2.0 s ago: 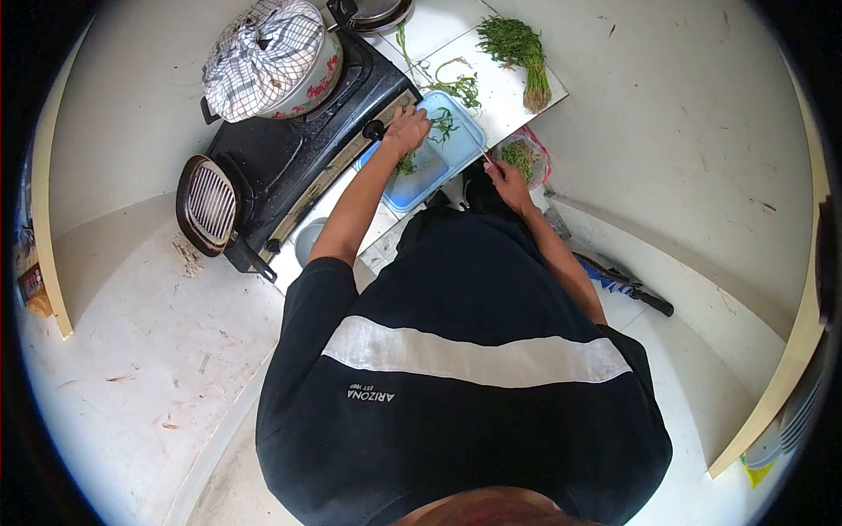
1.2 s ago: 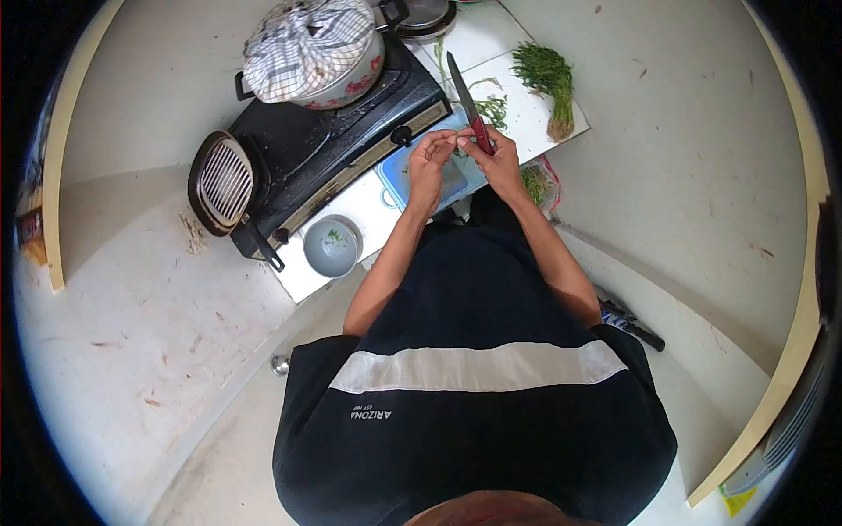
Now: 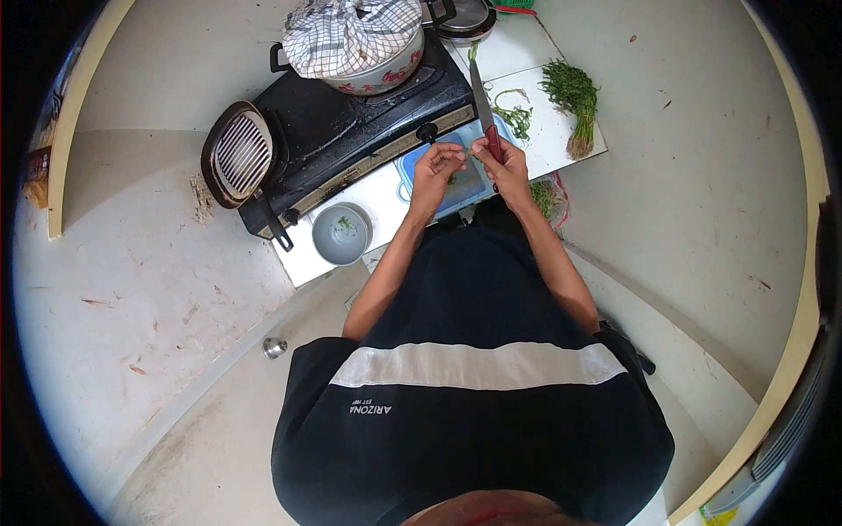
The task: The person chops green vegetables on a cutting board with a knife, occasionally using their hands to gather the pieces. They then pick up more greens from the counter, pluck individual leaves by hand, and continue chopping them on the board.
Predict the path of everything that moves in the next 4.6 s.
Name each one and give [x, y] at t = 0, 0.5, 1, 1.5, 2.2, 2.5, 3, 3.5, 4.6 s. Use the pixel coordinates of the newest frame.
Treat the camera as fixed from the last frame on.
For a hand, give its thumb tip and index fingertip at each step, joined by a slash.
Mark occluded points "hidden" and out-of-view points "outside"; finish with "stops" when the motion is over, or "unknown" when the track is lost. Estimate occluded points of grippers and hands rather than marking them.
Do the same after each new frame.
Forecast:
red-handled kitchen knife: [485, 114] [483, 113] [461, 133] [456, 183] [457, 198] [454, 198] [442, 194] [451, 194] [442, 197]
small green vegetable sprig: [467, 150] [444, 160] [455, 168] [406, 194] [430, 191] stops
left hand: [461, 157]/[461, 149] [441, 165]/[440, 158] [453, 176]/[454, 172] [407, 196]/[408, 194] [432, 198]/[431, 196] stops
right hand: [476, 148]/[475, 149] [476, 146]/[479, 146] [460, 166]/[463, 165] [468, 194]/[479, 194] [474, 206]/[484, 202] [471, 209]/[481, 202] [455, 205]/[468, 199] [465, 204]/[477, 199] [453, 209]/[466, 204]

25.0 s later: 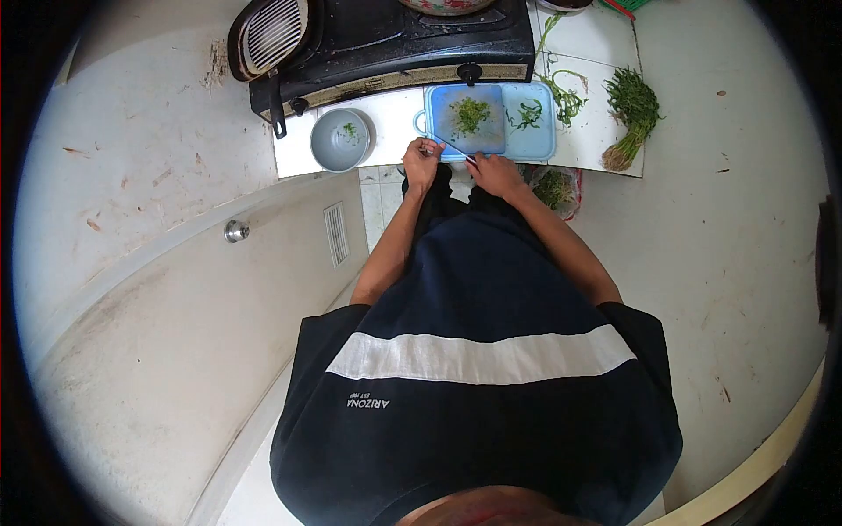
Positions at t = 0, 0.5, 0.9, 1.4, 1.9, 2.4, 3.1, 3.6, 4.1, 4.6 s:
red-handled kitchen knife: [457, 150] [458, 152] [459, 147] [452, 151] [453, 151] [455, 150] [450, 152] [467, 137] [471, 147] [474, 133]
left hand: [443, 145]/[434, 146] [442, 145]/[434, 147] [442, 144]/[435, 147] [442, 145]/[435, 148] [442, 145]/[431, 149] [442, 146]/[432, 152] [440, 148]/[429, 161] [445, 134]/[423, 139] [426, 137]/[424, 142] [451, 144]/[467, 122]
right hand: [466, 165]/[481, 165] [470, 167]/[482, 163] [471, 166]/[485, 165] [462, 165]/[475, 164] [464, 168]/[477, 169] [468, 168]/[481, 167] [461, 167]/[475, 167] [477, 155]/[492, 157] [474, 161]/[489, 164] [481, 156]/[494, 156]

